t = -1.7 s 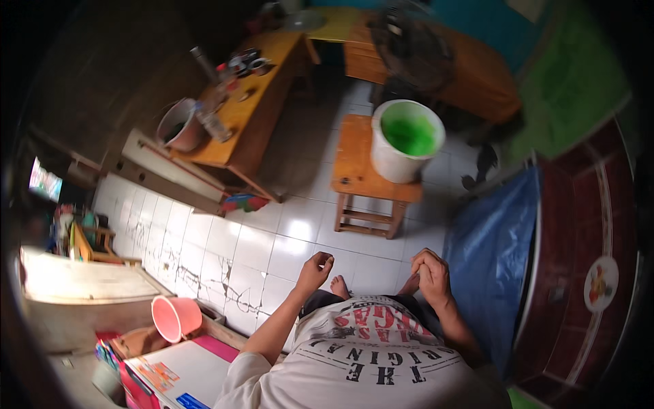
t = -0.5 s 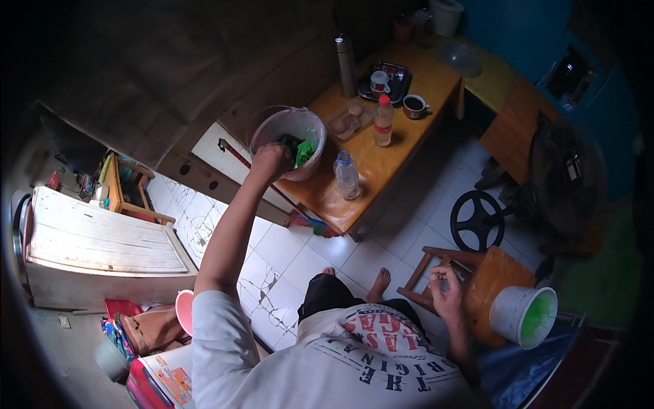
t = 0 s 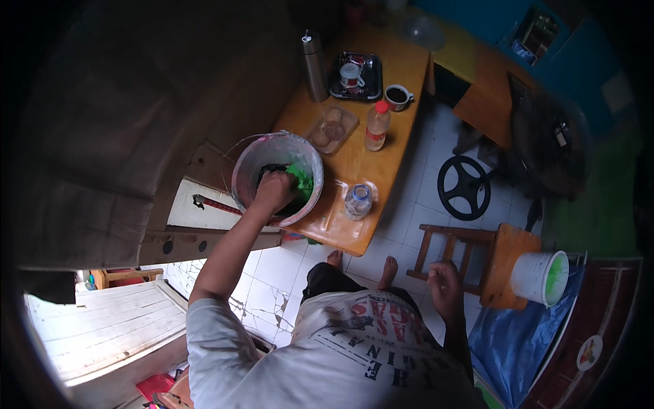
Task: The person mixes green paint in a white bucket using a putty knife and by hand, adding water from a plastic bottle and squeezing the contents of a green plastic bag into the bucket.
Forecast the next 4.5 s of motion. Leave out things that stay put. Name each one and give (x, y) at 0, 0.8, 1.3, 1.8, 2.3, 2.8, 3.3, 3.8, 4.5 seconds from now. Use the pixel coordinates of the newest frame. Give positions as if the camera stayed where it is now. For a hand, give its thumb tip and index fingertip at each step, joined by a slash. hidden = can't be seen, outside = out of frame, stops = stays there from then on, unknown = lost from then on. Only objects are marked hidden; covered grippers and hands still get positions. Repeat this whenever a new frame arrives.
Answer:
green plastic bag of paint: (299, 180) (292, 184) (278, 162) (340, 132) (579, 239) (589, 279) (589, 317) (585, 331) (586, 320)
left hand: (296, 190)/(291, 187) (282, 171)/(279, 169) (257, 142)/(256, 141) (270, 64)/(274, 58) (597, 190)/(590, 178) (609, 246)/(610, 244) (589, 292)/(597, 295) (586, 325)/(589, 326) (585, 310)/(589, 311)
right hand: (432, 273)/(432, 269) (411, 271)/(411, 267) (404, 276)/(405, 271) (439, 299)/(443, 293) (511, 321)/(515, 318) (555, 346)/(562, 345) (578, 323)/(586, 320) (573, 334)/(578, 333) (581, 330)/(582, 330)

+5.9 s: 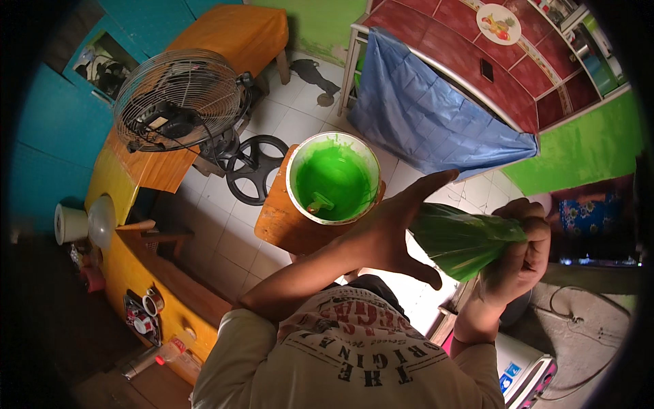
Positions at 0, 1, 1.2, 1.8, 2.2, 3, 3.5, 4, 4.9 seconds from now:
green plastic bag of paint: (462, 239) (412, 219) (409, 214) (414, 197) (413, 191) (415, 191) (420, 194) stops
left hand: (430, 285)/(445, 171) (413, 217)/(421, 198) (404, 208)/(420, 192) (388, 182)/(411, 173) (380, 175)/(408, 165) (387, 176)/(408, 165) (391, 178)/(410, 166) (390, 176)/(412, 163) (387, 170)/(415, 158)
right hand: (507, 228)/(509, 232) (391, 173)/(389, 171) (380, 167)/(380, 164) (370, 162)/(374, 158) (364, 160)/(374, 155) (356, 174)/(376, 142) (362, 189)/(384, 138) (367, 197)/(388, 141) (368, 192)/(387, 139)

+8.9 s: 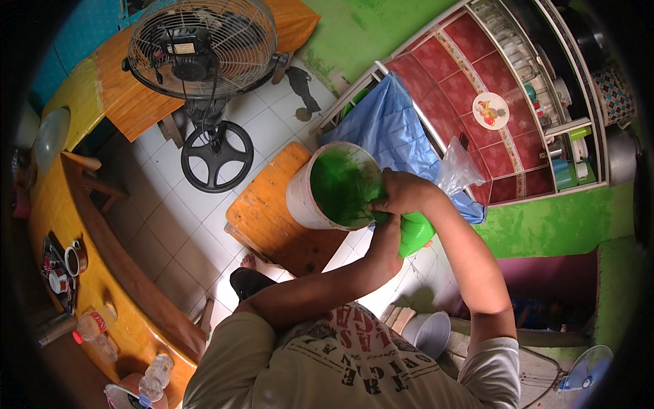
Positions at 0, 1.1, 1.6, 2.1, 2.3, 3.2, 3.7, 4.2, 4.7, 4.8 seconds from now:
left hand: (397, 199)/(416, 201) (399, 196)/(415, 199) (398, 196)/(414, 199) (397, 195)/(411, 198) (401, 197)/(412, 201) (404, 200)/(412, 205) (403, 197)/(409, 204) (400, 198)/(400, 199) (393, 200)/(387, 190) (391, 201)/(386, 191)
right hand: (371, 211)/(388, 180) (372, 205)/(387, 179) (371, 206)/(385, 183) (369, 207)/(382, 188) (365, 209)/(383, 184) (373, 198)/(385, 191) (374, 195)/(380, 189) (374, 194)/(376, 185) stops

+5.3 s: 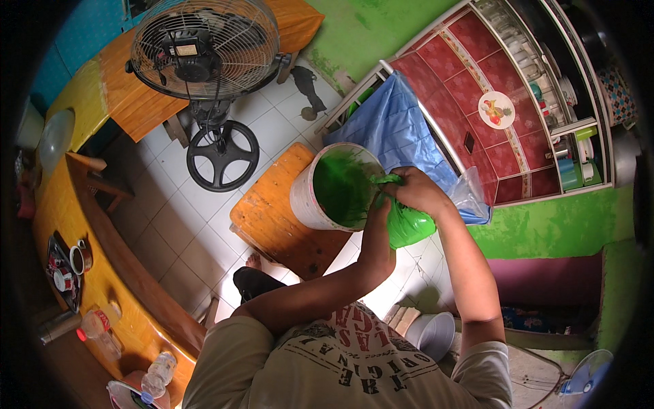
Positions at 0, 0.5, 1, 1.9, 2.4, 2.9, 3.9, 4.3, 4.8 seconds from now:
left hand: (382, 201)/(387, 192) (375, 195)/(383, 189) (374, 196)/(381, 192) (383, 200)/(377, 189) (386, 198)/(379, 186) (386, 201)/(380, 186) (382, 199)/(381, 186) (381, 200)/(376, 186) (380, 201)/(372, 186)

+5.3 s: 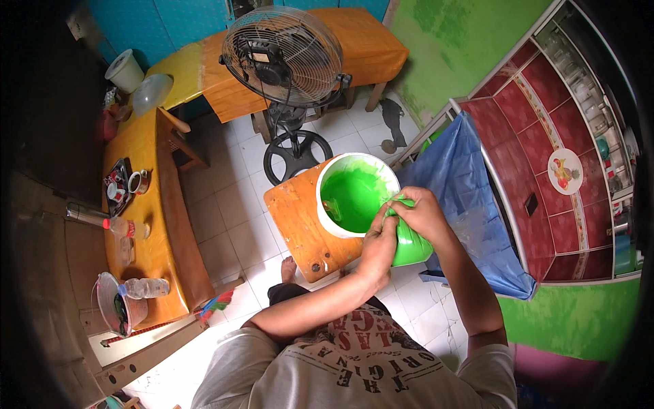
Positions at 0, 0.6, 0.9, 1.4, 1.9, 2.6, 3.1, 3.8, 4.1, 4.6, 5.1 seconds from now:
green plastic bag of paint: (409, 240) (412, 236) (410, 237) (410, 235) (407, 230) (198, 375) (90, 373) (85, 325) (103, 317) (115, 309) (115, 308)
left hand: (391, 217)/(392, 204) (396, 217)/(389, 199) (396, 216)/(386, 198) (395, 216)/(383, 196) (400, 218)/(384, 194) (215, 351)/(199, 322) (100, 346)/(92, 338) (131, 342)/(130, 343) (131, 329)/(131, 334) stops
right hand: (392, 203)/(392, 202) (392, 198)/(392, 197) (389, 197)/(388, 197) (387, 193)/(385, 193) (399, 187)/(395, 186) (228, 297)/(226, 278) (80, 320)/(76, 313) (89, 306)/(91, 303) (108, 299)/(110, 295) (121, 286)/(120, 283) (118, 277)/(117, 272)

